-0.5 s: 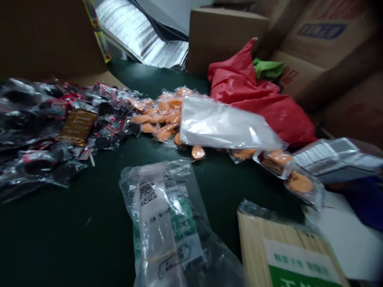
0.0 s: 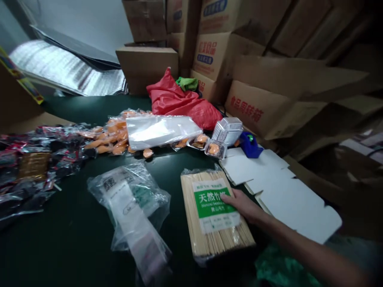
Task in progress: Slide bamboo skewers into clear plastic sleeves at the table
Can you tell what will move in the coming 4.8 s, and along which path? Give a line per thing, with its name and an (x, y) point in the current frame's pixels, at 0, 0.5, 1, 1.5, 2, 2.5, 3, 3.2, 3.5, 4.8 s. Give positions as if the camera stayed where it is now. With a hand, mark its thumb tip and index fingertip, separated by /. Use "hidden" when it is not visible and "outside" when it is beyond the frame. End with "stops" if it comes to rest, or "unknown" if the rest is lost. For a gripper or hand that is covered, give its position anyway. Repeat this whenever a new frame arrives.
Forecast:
pack of bamboo skewers with green label: (214, 210) (212, 207) (218, 217) (217, 214) (218, 217) (219, 216) (224, 220) (220, 216) (217, 213) (197, 189)
right hand: (222, 199)/(217, 198) (219, 196)/(221, 199) (246, 260)/(247, 240) (245, 237)/(240, 236) (255, 236)/(248, 229) (282, 237)/(275, 224) (264, 249)/(255, 235) (255, 238)/(254, 225) (250, 238)/(248, 229) (242, 213)/(238, 211)

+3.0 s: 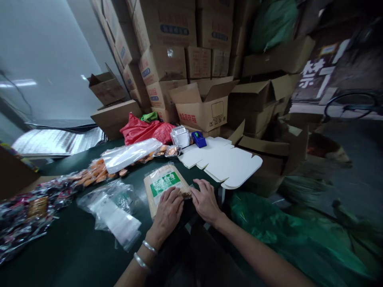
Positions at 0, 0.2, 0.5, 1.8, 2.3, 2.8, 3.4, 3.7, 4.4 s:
pack of bamboo skewers with green label: (166, 187) (165, 187) (165, 187) (153, 179) (156, 182) stops
small bunch of bamboo skewers: hidden hidden hidden (174, 179) (188, 181) (177, 194) (182, 216) (168, 212) (156, 209)
left hand: (181, 201)/(185, 198) (179, 198)/(184, 194) (178, 195)/(184, 188) (168, 185)/(170, 181) (191, 191)/(193, 191) (181, 193)/(179, 198) (189, 222)/(190, 226) (175, 225)/(179, 230) (120, 248)/(125, 243)
right hand: (194, 194)/(188, 189) (188, 190)/(187, 183) (190, 194)/(187, 188) (182, 181)/(182, 182) (199, 184)/(198, 193) (195, 185)/(191, 185) (176, 207)/(179, 212) (164, 212)/(165, 215) (158, 215)/(162, 220)

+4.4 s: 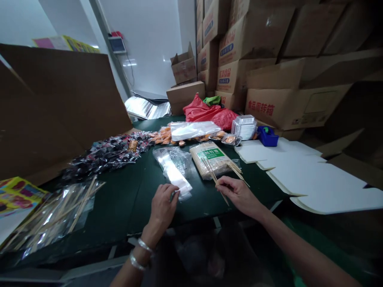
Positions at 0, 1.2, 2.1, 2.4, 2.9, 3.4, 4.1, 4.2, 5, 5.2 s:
small bunch of bamboo skewers: (215, 180) (199, 200) (197, 221) (196, 227) (190, 227) (173, 251) outside outside (176, 274) outside
clear plastic sleeve: (178, 180) (180, 200) (184, 210) (183, 219) (181, 217) (167, 247) outside outside (178, 271) outside
left hand: (179, 194)/(182, 193) (182, 226)/(182, 211) (192, 265)/(196, 253) (186, 226)/(191, 230) (210, 241)/(210, 240) outside outside (147, 268)/(130, 285) (165, 252)/(167, 254) (167, 242)/(171, 250)
right hand: (218, 186)/(218, 192) (212, 205)/(201, 201) (211, 237)/(203, 232) (210, 242)/(202, 239) (203, 242)/(199, 220) (166, 207)/(168, 202) outside (158, 271)/(157, 285) (172, 247)/(165, 251) (173, 248)/(170, 260)

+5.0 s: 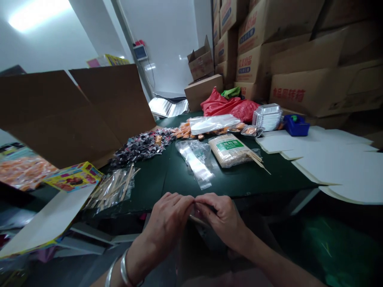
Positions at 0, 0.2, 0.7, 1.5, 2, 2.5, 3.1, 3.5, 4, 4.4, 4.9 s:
small bunch of bamboo skewers: (200, 222) (214, 241) (205, 216) (196, 237) hidden hidden hidden hidden hidden hidden hidden
clear plastic sleeve: (202, 220) (216, 238) (207, 216) (203, 234) hidden hidden hidden hidden hidden hidden hidden
small bunch of bamboo skewers: hidden hidden hidden hidden hidden (253, 153) (269, 176) (244, 170) (237, 164) (224, 182) (209, 191)
clear plastic sleeve: hidden hidden hidden hidden hidden hidden hidden hidden (201, 166) (196, 184) (197, 184)
left hand: (191, 207)/(193, 211) (192, 202)/(195, 209) (185, 259)/(187, 252) (196, 215)/(198, 215) unknown
right hand: (197, 203)/(191, 206) (197, 205)/(196, 213) (202, 199)/(202, 206) (204, 213)/(203, 219) (248, 192)/(246, 194) (259, 158)/(259, 161) (288, 195)/(292, 208) (272, 192)/(267, 192) (233, 165)/(232, 171) (228, 183)/(226, 187) (225, 196)/(210, 189)

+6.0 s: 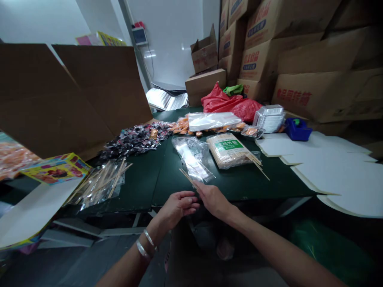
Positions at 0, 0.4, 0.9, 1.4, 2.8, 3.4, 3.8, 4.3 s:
small bunch of bamboo skewers: (192, 181) (190, 189) (200, 188) (205, 202) (197, 226) (200, 213) (201, 206) (198, 205)
clear plastic sleeve: (200, 183) (198, 180) (202, 187) (208, 195) (192, 194) (202, 195) (201, 191) (202, 191)
left hand: (196, 199)/(195, 193) (193, 186)/(197, 194) (194, 200)/(196, 194) (192, 195)/(191, 188) (184, 194)/(189, 193) (196, 199)/(198, 193) (196, 197)/(190, 189) (200, 213)/(201, 206)
right hand: (198, 191)/(190, 186) (198, 197)/(191, 192) (208, 194)/(198, 191) (221, 212)/(205, 207) (207, 234)/(208, 247) unknown

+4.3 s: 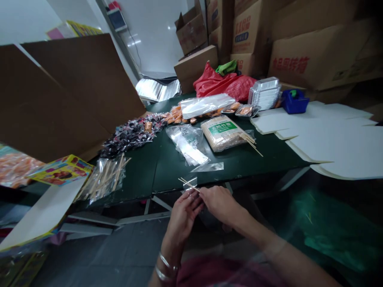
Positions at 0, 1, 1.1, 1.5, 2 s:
small bunch of bamboo skewers: (194, 188) (194, 192) (193, 190) (190, 187) (204, 268)
clear plastic sleeve: (196, 175) (194, 180) (195, 176) (185, 183) (204, 272)
left hand: (195, 195)/(196, 188) (192, 187)/(193, 184) (194, 189)/(195, 185) (200, 203)/(200, 193) (206, 279)/outside
right hand: (202, 192)/(202, 195) (211, 208)/(197, 192) (210, 208)/(195, 191) (198, 193)/(193, 181) (202, 274)/(204, 264)

